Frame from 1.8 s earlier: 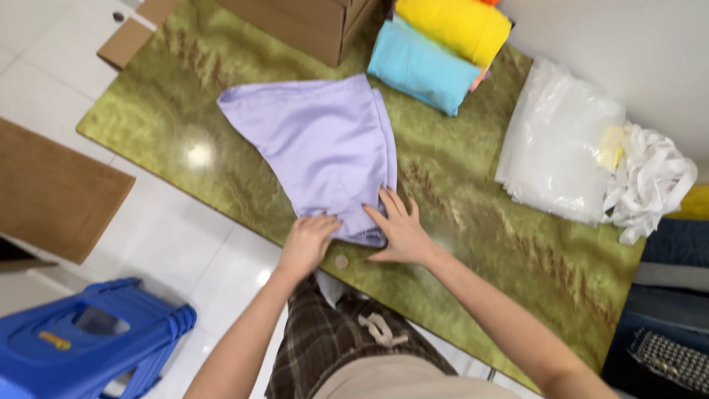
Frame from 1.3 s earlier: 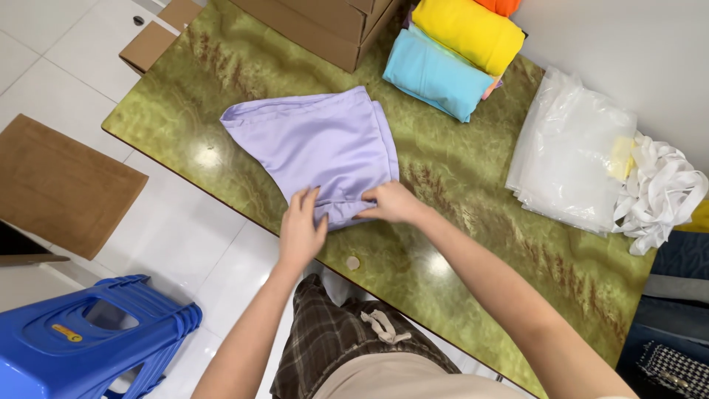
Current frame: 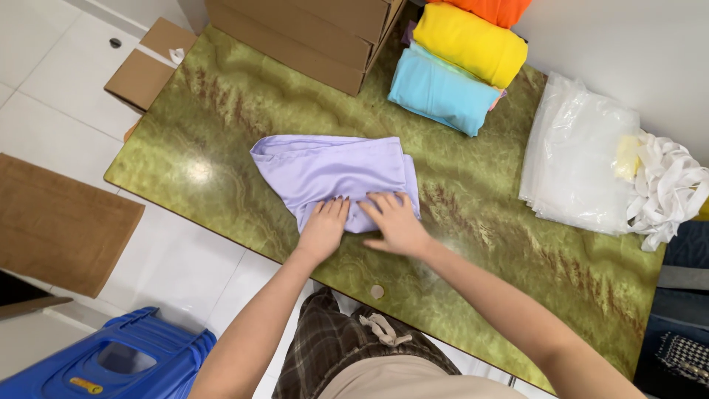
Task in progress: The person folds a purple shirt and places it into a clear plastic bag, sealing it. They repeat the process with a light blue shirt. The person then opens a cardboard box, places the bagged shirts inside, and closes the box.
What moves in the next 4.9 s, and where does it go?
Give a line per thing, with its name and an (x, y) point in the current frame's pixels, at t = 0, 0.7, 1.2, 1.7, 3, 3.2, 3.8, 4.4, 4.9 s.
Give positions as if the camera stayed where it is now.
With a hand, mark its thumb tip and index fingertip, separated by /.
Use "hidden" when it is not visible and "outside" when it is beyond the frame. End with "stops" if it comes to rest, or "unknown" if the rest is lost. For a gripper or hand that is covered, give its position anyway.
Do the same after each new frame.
purple shirt: (336, 177) (341, 181) (339, 174) (353, 178) (365, 165) (379, 165) (437, 142) (435, 120) (436, 125)
left hand: (339, 221)/(348, 200) (352, 217)/(348, 206) (341, 211)/(355, 185) (349, 190)/(357, 171) (359, 137)/(324, 121) (368, 125)/(334, 115) (427, 95)/(408, 104) (424, 137)/(432, 105) (423, 142)/(425, 113)
right hand: (366, 245)/(359, 206) (368, 224)/(365, 188) (366, 207)/(364, 178) (368, 200)/(375, 182) (383, 191)/(387, 166) (396, 190)/(400, 162) (457, 161)/(463, 132) (446, 143)/(457, 105) (442, 142)/(463, 118)

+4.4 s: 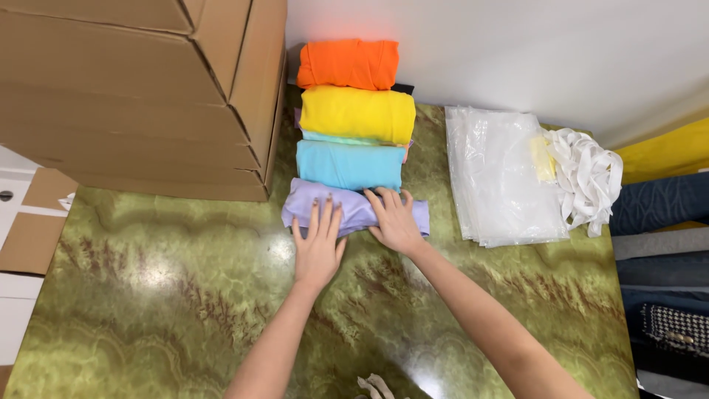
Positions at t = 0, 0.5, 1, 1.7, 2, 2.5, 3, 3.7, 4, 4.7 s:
clear plastic zip bag: (503, 175) (503, 175) (503, 175) (514, 187) (601, 220) (579, 262) (533, 302) (533, 309) (527, 313) (526, 313)
left hand: (345, 239)/(339, 208) (348, 237)/(339, 207) (373, 252)/(360, 219) (411, 298)/(404, 272) (450, 276)/(430, 267) (471, 314)/(472, 317) (478, 338)/(470, 341) (486, 358)/(481, 359) (460, 341)/(459, 348) (450, 342)/(458, 342)
right hand: (371, 227)/(366, 191) (366, 232)/(377, 201) (455, 240)/(477, 212) (542, 226)/(533, 223) outside outside (475, 323)/(485, 314) (465, 324)/(463, 324) (463, 328)/(460, 329) (461, 348)/(459, 331)

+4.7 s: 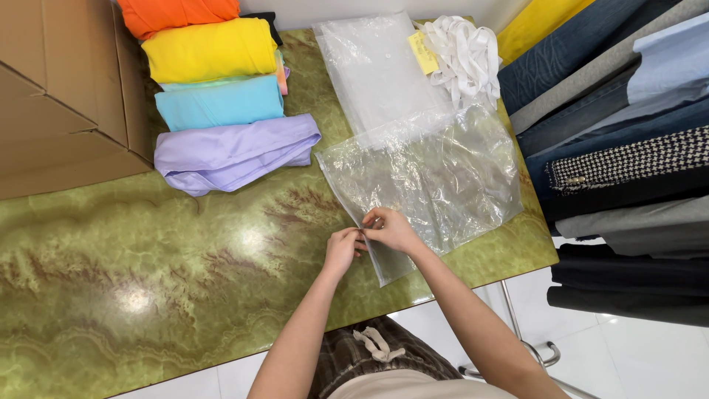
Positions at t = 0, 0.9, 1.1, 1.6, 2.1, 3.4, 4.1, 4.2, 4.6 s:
purple shirt: (234, 153) (234, 153) (234, 153) (234, 153) (234, 153) (234, 153) (234, 153) (234, 153) (250, 168)
clear plastic zip bag: (421, 190) (422, 188) (425, 184) (431, 181) (431, 185) (436, 189) (427, 188) stops
left hand: (357, 235)/(367, 234) (353, 234)/(350, 208) (357, 234)/(356, 208) (342, 178)/(332, 180) (343, 154)/(341, 160) (338, 149)/(331, 143) (327, 186)/(327, 173) (288, 164)/(283, 144) (246, 180)/(231, 161)
right hand: (366, 235)/(364, 223) (365, 227)/(374, 230) (390, 211)/(393, 218) (394, 207)/(403, 219) (383, 218)/(395, 227) (383, 217)/(395, 226) (386, 199)/(396, 216) (382, 201)/(393, 217) (370, 206)/(382, 219)

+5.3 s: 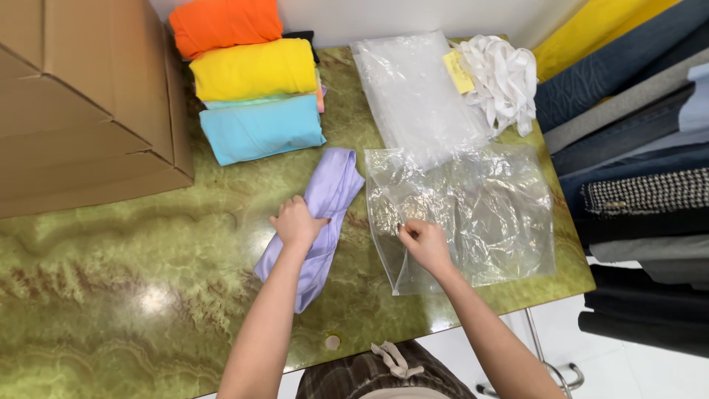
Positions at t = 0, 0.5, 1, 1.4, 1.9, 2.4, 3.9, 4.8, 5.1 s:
purple shirt: (317, 225) (312, 257) (346, 252) (407, 232) (442, 210) (475, 212) (505, 214) stops
clear plastic zip bag: (460, 218) (459, 219) (461, 219) (452, 221) (457, 209) (460, 209) (457, 223) (438, 203) (435, 208)
left hand: (326, 224)/(302, 207) (320, 262)/(305, 247) (367, 252)/(368, 220) (420, 216)/(406, 198) (450, 220)/(419, 195) (464, 227)/(452, 224) (379, 173)/(378, 172) (357, 228)/(359, 234) (351, 266)/(351, 274)
right hand: (402, 231)/(409, 242) (400, 230)/(410, 241) (401, 241)/(406, 251) (380, 265)/(392, 273) (395, 271)/(411, 281) (399, 278)/(398, 290) (395, 164)/(400, 152) (380, 114)/(389, 121) (378, 115)/(384, 122)

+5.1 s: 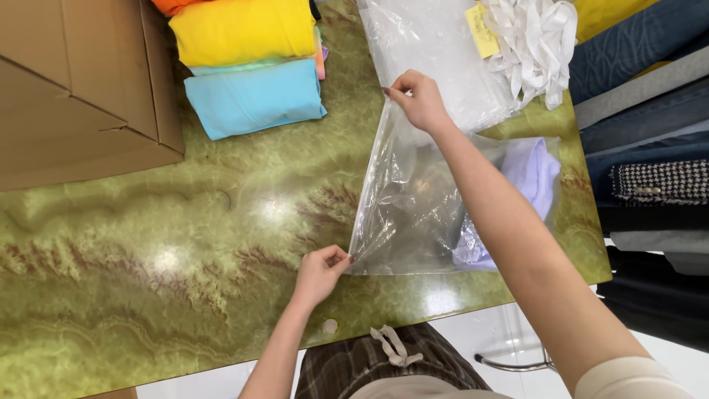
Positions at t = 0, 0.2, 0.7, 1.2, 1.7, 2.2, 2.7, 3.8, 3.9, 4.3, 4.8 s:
clear plastic zip bag: (445, 199) (445, 199) (453, 213) (458, 213) (457, 210) (456, 209) (458, 208) (468, 231) (471, 232) (488, 233) (553, 230)
left hand: (350, 259)/(350, 268) (353, 254)/(350, 262) (365, 229)/(362, 234) (381, 206)/(372, 216) (443, 197)/(451, 167) (433, 195)/(435, 163) (406, 208)/(401, 179) (386, 207)/(381, 203) (387, 203)/(384, 209) (408, 190)/(415, 203) (466, 184)/(488, 130)
right hand: (385, 88)/(392, 97) (403, 104)/(410, 85) (446, 211)/(462, 188) (441, 209)/(460, 187) (430, 211)/(448, 187) (431, 207)/(450, 182) (454, 215)/(476, 190) (483, 306)/(492, 262) (474, 327)/(475, 279) (455, 320)/(466, 291) (570, 308)/(549, 303)

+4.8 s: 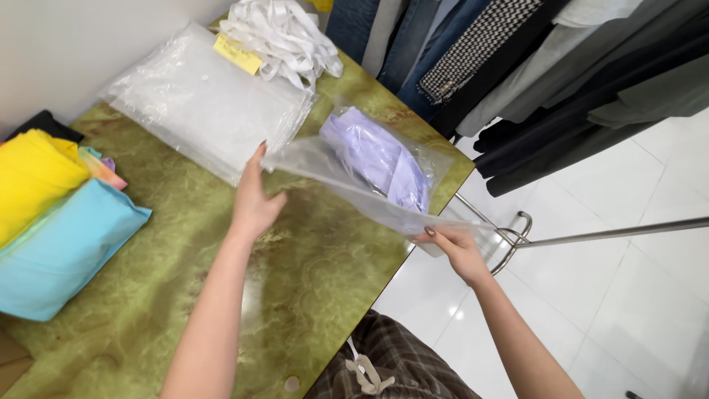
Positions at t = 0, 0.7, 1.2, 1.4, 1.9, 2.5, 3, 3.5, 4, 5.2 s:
purple shirt: (379, 161) (377, 201) (371, 203) (368, 196) (368, 196) (368, 196) (379, 189) (377, 189) (350, 137) (346, 148)
clear plastic zip bag: (371, 183) (397, 182) (381, 187) (378, 180) (371, 172) (369, 172) (379, 174) (375, 179) (347, 131) (346, 144)
left hand: (283, 197)/(262, 146) (324, 207)/(325, 220) (315, 208)/(293, 195) (354, 190)/(344, 160) (359, 180)/(351, 155) (358, 182)/(351, 157) (347, 185)/(334, 161) (325, 204)/(314, 201) (331, 188)/(325, 191) (206, 343)/(202, 341)
right hand: (428, 228)/(415, 235) (457, 179)/(455, 185) (441, 185)/(458, 174) (396, 178)/(421, 149) (371, 180)/(385, 154) (368, 181)/(380, 157) (416, 167)/(426, 147) (425, 171)/(433, 176) (386, 88)/(396, 63) (228, 259)/(216, 231)

